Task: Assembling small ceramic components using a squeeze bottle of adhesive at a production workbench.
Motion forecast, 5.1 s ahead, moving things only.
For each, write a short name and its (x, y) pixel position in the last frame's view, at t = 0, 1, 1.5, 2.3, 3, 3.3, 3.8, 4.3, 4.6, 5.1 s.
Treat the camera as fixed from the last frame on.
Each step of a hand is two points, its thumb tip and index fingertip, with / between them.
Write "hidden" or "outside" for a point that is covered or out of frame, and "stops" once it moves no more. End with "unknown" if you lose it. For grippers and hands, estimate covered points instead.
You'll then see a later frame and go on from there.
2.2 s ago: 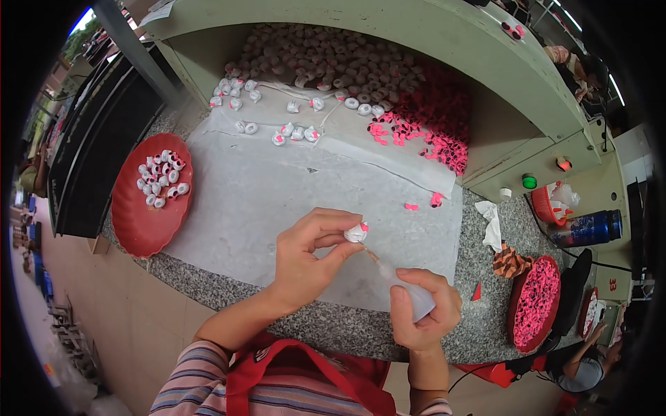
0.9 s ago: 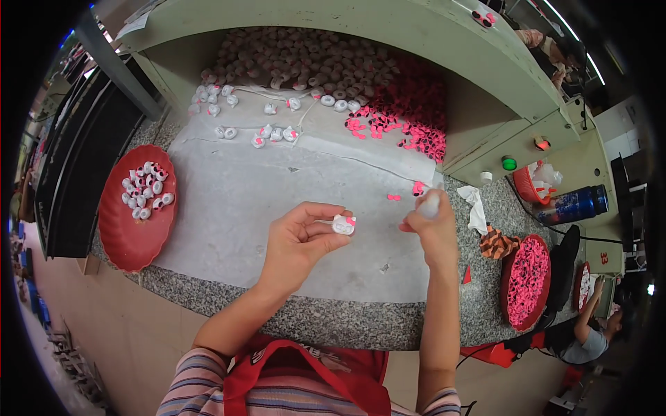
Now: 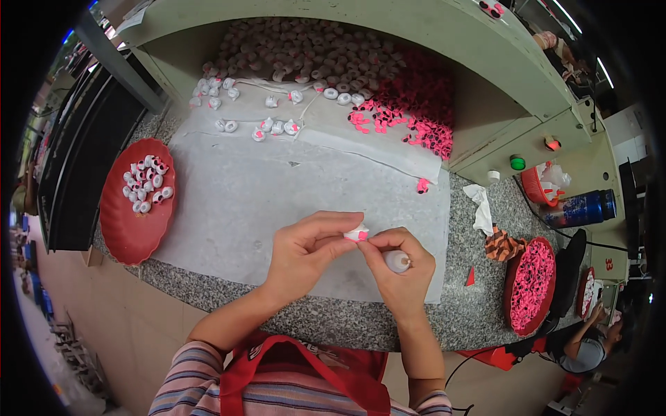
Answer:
translucent glue squeeze bottle: (398, 261) (409, 258) (398, 248) (369, 220) (367, 224) (404, 229) (399, 240) (392, 236) (373, 224) (407, 231)
white cat-head bead with pink bow: (356, 233) (363, 243) (335, 215) hidden hidden hidden hidden hidden hidden hidden
tiny pink and black sunglasses piece: (363, 236) (365, 236) (331, 210) hidden hidden hidden hidden hidden hidden hidden
white cat-head bead with pink bow: hidden hidden hidden hidden hidden hidden hidden (317, 191) (343, 213) (343, 218)
handful of white cat-head beads: hidden hidden hidden hidden hidden (294, 125) (274, 151) stops
left hand: (349, 244)/(357, 221) (352, 249)/(359, 226) (315, 216)/(318, 197) (246, 114)/(247, 99) (260, 83)/(264, 79) (277, 118)/(293, 108) (315, 67)/(322, 58) (320, 200)/(327, 179) (344, 224)/(351, 198) (337, 228)/(343, 201)
right hand: (365, 245)/(373, 240) (366, 251)/(373, 235) (365, 234)/(371, 227) (352, 221)/(366, 220) (355, 221)/(365, 219) (376, 219)/(388, 222) (375, 230)/(386, 231) (370, 232)/(382, 224) (355, 225)/(357, 213) (394, 236)/(406, 212)

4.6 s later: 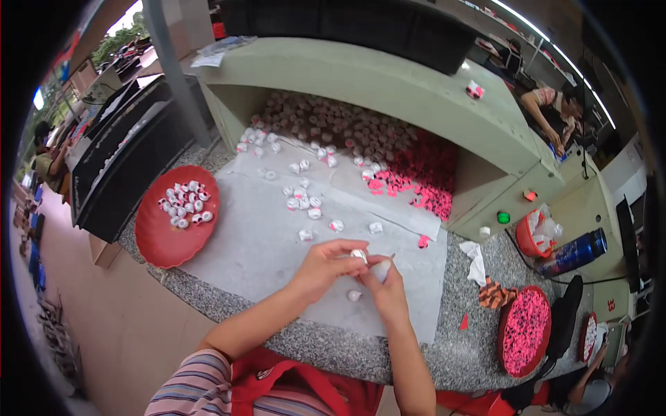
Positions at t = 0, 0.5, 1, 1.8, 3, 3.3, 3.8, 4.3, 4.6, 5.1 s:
translucent glue squeeze bottle: (381, 270) (407, 271) (417, 282) (404, 310) (406, 313) (405, 312) (405, 312) (407, 307) (446, 248) (426, 268)
white cat-head bead with pink bow: (358, 256) (358, 258) (356, 256) (358, 265) (359, 267) (359, 267) (359, 268) (358, 267) (365, 277) (361, 269)
tiny pink and black sunglasses piece: (424, 241) (424, 241) (424, 241) (424, 241) (424, 241) (424, 241) (424, 241) (424, 241) (424, 241) (406, 254)
left hand: (358, 264)/(365, 245) (352, 265)/(358, 246) (350, 265)/(358, 245) (356, 275)/(359, 252) (356, 278)/(359, 255) unknown
right hand: (366, 270)/(368, 260) (397, 274)/(408, 257) (409, 282)/(418, 268) (387, 300)/(401, 289) (387, 302)/(399, 292) (387, 302)/(399, 292) (387, 302)/(400, 292) (395, 295)/(404, 286) (434, 248)/(442, 240) (409, 266)/(412, 263)

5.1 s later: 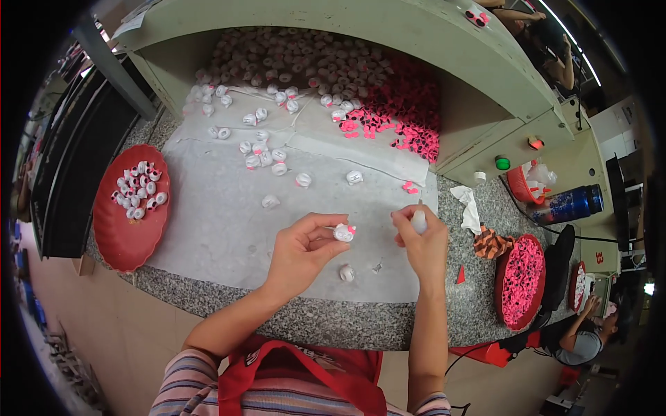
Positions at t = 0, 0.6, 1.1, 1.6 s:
translucent glue squeeze bottle: (418, 222) (394, 249) (391, 261) (385, 250)
white cat-head bead with pink bow: (344, 232) (355, 238) (353, 243) (349, 235)
tiny pink and black sunglasses piece: (392, 210) (364, 239) (359, 246) (356, 238)
left hand: (344, 245)/(345, 219) (348, 254)/(355, 229) (347, 251)/(355, 237) (344, 244)/(350, 227)
right hand: (398, 220)/(402, 216) (361, 248)/(369, 245) (358, 254)/(363, 240) (355, 249)/(361, 238)

